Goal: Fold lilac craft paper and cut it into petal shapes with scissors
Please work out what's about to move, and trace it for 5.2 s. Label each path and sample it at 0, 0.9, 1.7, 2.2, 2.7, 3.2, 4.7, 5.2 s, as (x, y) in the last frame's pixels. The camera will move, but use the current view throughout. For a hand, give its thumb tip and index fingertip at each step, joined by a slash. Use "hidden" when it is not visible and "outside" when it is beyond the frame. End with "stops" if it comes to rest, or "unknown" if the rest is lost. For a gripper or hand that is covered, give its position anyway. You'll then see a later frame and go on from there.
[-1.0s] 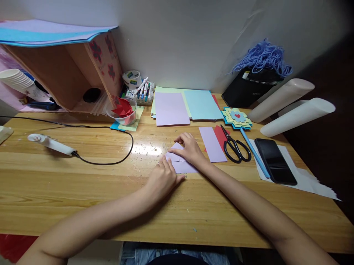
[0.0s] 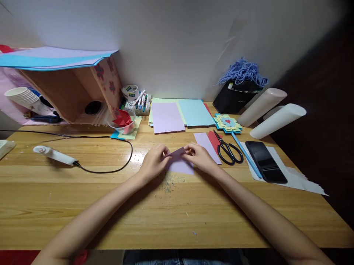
folded lilac paper: (179, 160) (178, 155) (179, 155) (180, 154) (180, 154) (182, 154) (181, 170) (182, 170)
left hand: (169, 156)/(168, 157) (172, 158)/(169, 163) (172, 158)/(168, 159) (174, 161)/(181, 154) (171, 160)/(181, 154) (166, 162)/(179, 156) (186, 164)/(187, 163) (187, 162)/(183, 164)
right hand: (184, 155)/(184, 154) (184, 155)/(187, 159) (184, 155)/(190, 159) (186, 160)/(181, 159) (190, 163)/(183, 164) (198, 161)/(194, 165) (188, 156)/(188, 158) (188, 157)/(188, 156)

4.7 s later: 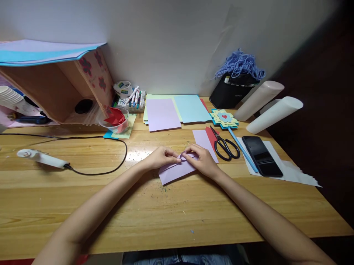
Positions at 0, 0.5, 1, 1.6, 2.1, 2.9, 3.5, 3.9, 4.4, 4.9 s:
folded lilac paper: (178, 169) (179, 169) (183, 162) (187, 166) (187, 163) (188, 159) (185, 167) (185, 168) (182, 161) (179, 165)
left hand: (182, 162)/(183, 161) (183, 160)/(180, 163) (182, 154)/(180, 159) (183, 156)/(179, 158) (181, 151)/(180, 158) (179, 156)/(185, 150) (181, 155)/(181, 157) (183, 153)/(181, 156) (184, 155)/(181, 147) (184, 156)/(179, 151)
right hand: (184, 154)/(184, 156) (184, 155)/(184, 154) (184, 155)/(183, 149) (184, 156)/(183, 152) (185, 153)/(185, 149) (192, 152)/(194, 151) (186, 159)/(184, 158) (185, 157)/(184, 159) (187, 151)/(186, 153) (185, 156)/(186, 158)

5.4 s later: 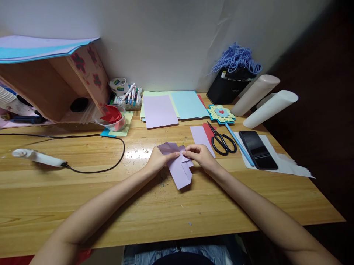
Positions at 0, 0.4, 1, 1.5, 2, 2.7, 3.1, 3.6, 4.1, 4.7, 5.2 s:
folded lilac paper: (178, 164) (176, 163) (175, 151) (176, 147) (177, 164) (176, 168) (176, 171) (178, 172) (177, 166) (178, 168) (179, 172)
left hand: (181, 154)/(177, 151) (179, 152)/(177, 148) (173, 144)/(171, 140) (171, 140)/(167, 134) (181, 158)/(178, 152) (181, 161)/(178, 161) (181, 161)/(179, 163) (183, 161)/(180, 165) (180, 154)/(179, 157) (182, 157)/(180, 160) (183, 160)/(181, 162)
right hand: (181, 153)/(184, 156) (181, 154)/(183, 158) (188, 147)/(189, 147) (185, 145)/(187, 144) (181, 152)/(182, 156) (182, 157)/(178, 157) (181, 156)/(178, 157) (181, 157)/(181, 159) (184, 151)/(184, 152) (186, 157)/(184, 156) (186, 161)/(185, 162)

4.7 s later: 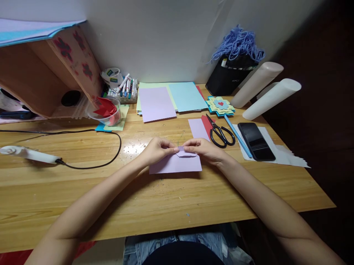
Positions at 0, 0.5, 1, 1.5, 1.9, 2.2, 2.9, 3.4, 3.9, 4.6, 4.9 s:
left hand: (180, 151)/(178, 154) (180, 154)/(178, 156) (180, 155)/(178, 147) (180, 155)/(179, 146) (179, 155)/(182, 145) (178, 153)/(181, 141) (180, 153)/(180, 139) (178, 149)/(179, 138) (178, 149)/(178, 151) (177, 145)/(175, 148) (180, 152)/(174, 155)
right hand: (184, 150)/(182, 149) (184, 154)/(183, 155) (182, 156)/(181, 157) (181, 154)/(181, 155) (182, 154)/(184, 157) (181, 153)/(183, 155) (180, 151)/(183, 152) (179, 149)/(180, 150) (180, 150)/(182, 151) (182, 146)/(181, 146) (184, 144)/(183, 139)

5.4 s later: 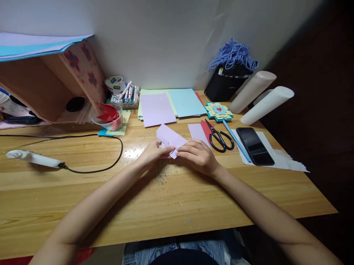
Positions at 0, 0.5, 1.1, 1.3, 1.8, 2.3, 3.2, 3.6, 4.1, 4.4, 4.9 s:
folded lilac paper: (173, 141) (173, 140) (176, 140) (177, 140) (187, 145) (181, 164) (182, 168) (183, 170) (185, 170) (184, 168) (181, 167)
left hand: (177, 147)/(174, 147) (177, 151)/(177, 145) (179, 153)/(177, 149) (178, 152)/(177, 149) (176, 145)/(176, 146) (179, 159)/(176, 149) (178, 157)/(175, 147) (180, 160)/(178, 149) (181, 158)/(178, 149) (181, 158)/(178, 148) (178, 159)/(178, 149)
right hand: (182, 156)/(175, 157) (181, 156)/(179, 155) (182, 153)/(183, 150) (181, 151)/(188, 134) (183, 146)/(180, 140) (184, 155)/(181, 156) (183, 156)/(182, 158) (182, 157)/(179, 160) (182, 155)/(180, 158) (182, 157)/(179, 156) (181, 157)/(178, 154)

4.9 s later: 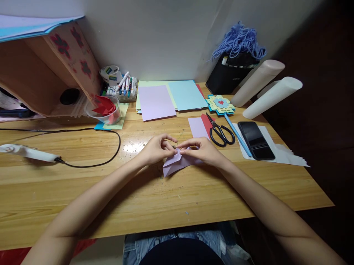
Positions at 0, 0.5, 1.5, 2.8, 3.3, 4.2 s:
folded lilac paper: (180, 162) (182, 163) (182, 162) (181, 156) (183, 154) (173, 145)
left hand: (177, 154)/(177, 144) (177, 152)/(175, 143) (177, 154)/(181, 139) (180, 148)/(178, 152) (183, 152)/(181, 146) (166, 136)/(164, 134)
right hand: (180, 152)/(177, 149) (181, 150)/(179, 151) (181, 151)/(179, 153) (184, 144)/(181, 141) (183, 141)/(181, 136) (183, 142)/(180, 140)

